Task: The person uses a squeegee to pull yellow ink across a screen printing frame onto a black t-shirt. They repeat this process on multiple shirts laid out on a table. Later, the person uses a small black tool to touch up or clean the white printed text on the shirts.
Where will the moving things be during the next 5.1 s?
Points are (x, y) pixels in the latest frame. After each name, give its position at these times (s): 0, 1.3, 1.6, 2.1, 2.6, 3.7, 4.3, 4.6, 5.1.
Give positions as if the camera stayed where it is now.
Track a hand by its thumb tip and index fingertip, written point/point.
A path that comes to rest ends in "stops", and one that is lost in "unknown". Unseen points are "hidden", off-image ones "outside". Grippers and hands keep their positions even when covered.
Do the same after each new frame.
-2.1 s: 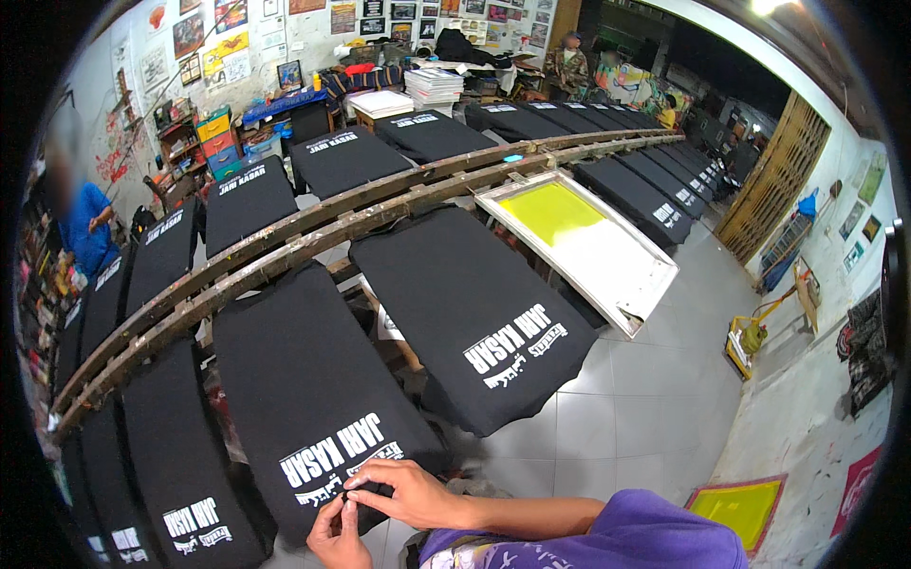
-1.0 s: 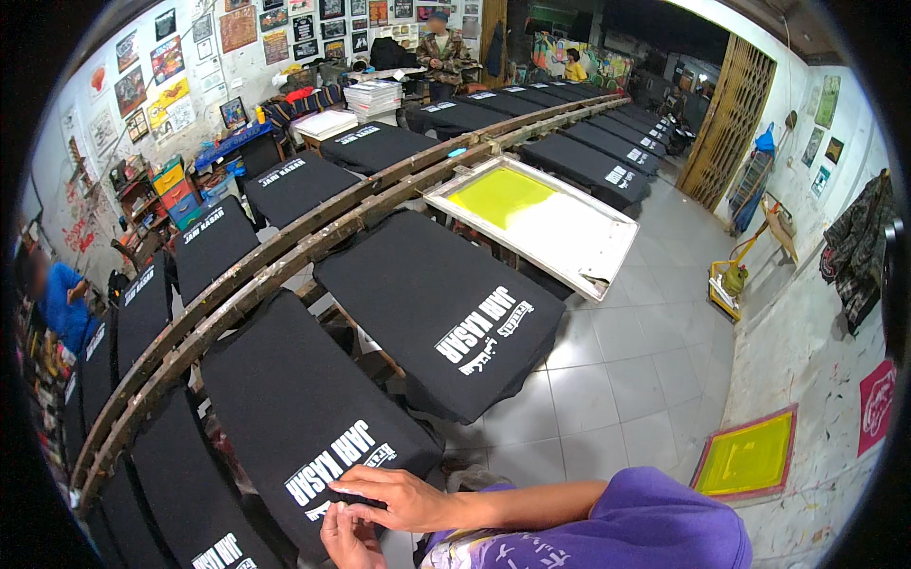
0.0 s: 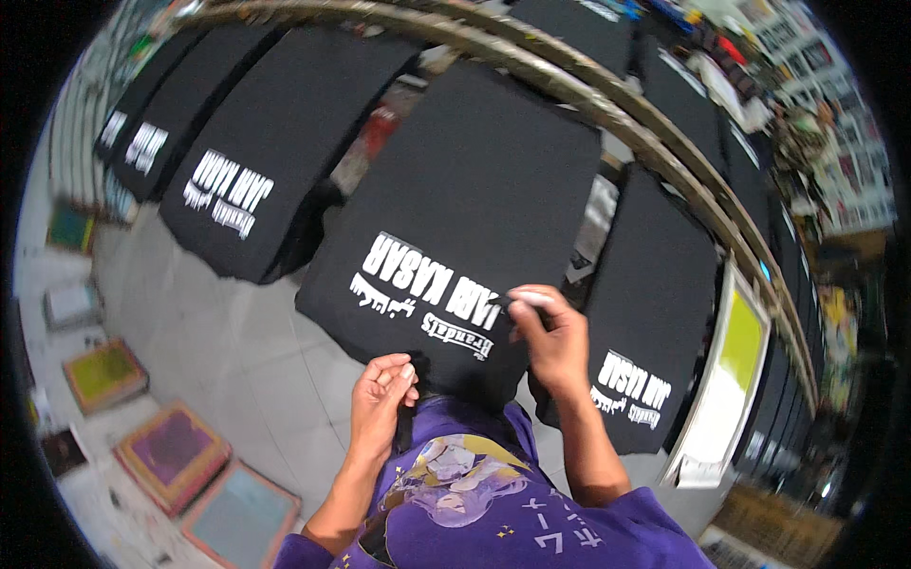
small black cloth wad: (530, 316) (438, 248) (451, 252) (429, 239) (458, 235) (445, 247) (447, 241) (478, 222) (432, 343)
left hand: (407, 370)/(407, 360) (350, 366)/(329, 363) (351, 365)/(328, 362) (352, 363)/(330, 361) (351, 363)/(332, 359) (353, 362)/(332, 358) (353, 364)/(332, 360) (337, 378)/(315, 372) (434, 351)/(414, 341)
right hand: (510, 307)/(507, 298) (429, 257)/(423, 242) (441, 262)/(432, 246) (420, 249)/(410, 233) (458, 244)/(446, 229) (438, 255)/(420, 225) (437, 249)/(424, 219) (467, 226)/(472, 192) (437, 363)/(415, 331)

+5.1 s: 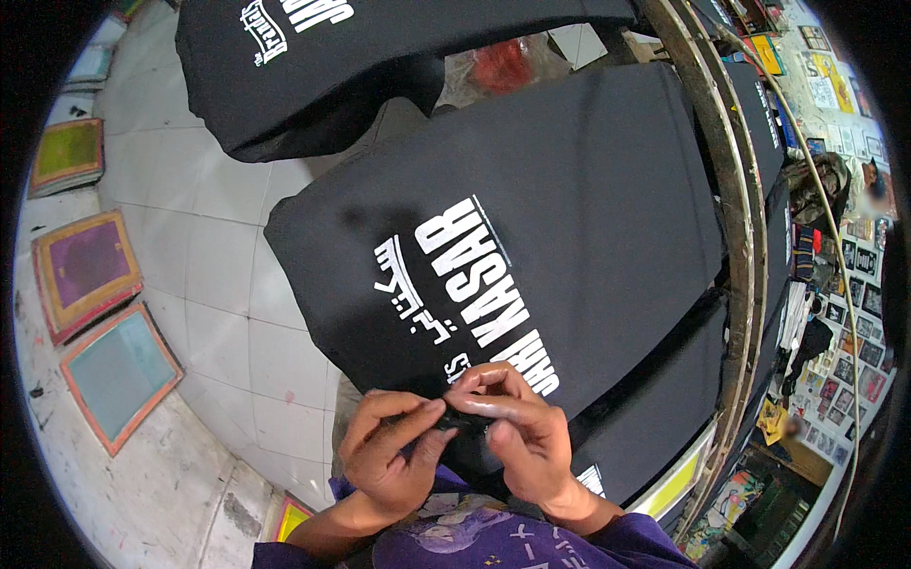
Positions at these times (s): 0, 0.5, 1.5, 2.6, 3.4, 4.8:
small black cloth wad: (463, 420) (475, 417) (543, 360) (553, 262) (541, 259) (537, 238)
left hand: (455, 424)/(439, 404) (480, 438)/(473, 404) (493, 468)/(470, 411) (376, 417)/(355, 384) (373, 413)/(353, 384) unknown
right hand: (453, 446)/(451, 393) (481, 417)/(474, 376) (514, 350)/(514, 334) (528, 254)/(544, 226) (512, 251)/(530, 219) (507, 233)/(527, 196)

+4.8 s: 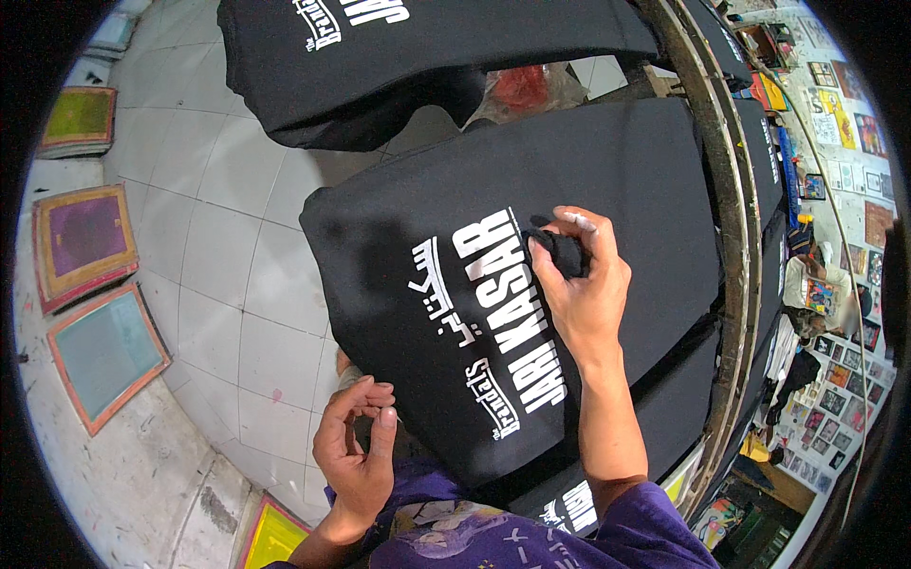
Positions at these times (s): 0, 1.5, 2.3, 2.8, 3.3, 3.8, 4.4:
small black cloth wad: (562, 253) (560, 263) (574, 303) (565, 270) (574, 303) (557, 259) (558, 257)
right hand: (534, 246)/(557, 213) (534, 255)/(560, 219) (550, 296)/(575, 264) (538, 267)/(563, 230) (550, 295)/(575, 264) (531, 253)/(556, 217) (532, 253)/(558, 215)

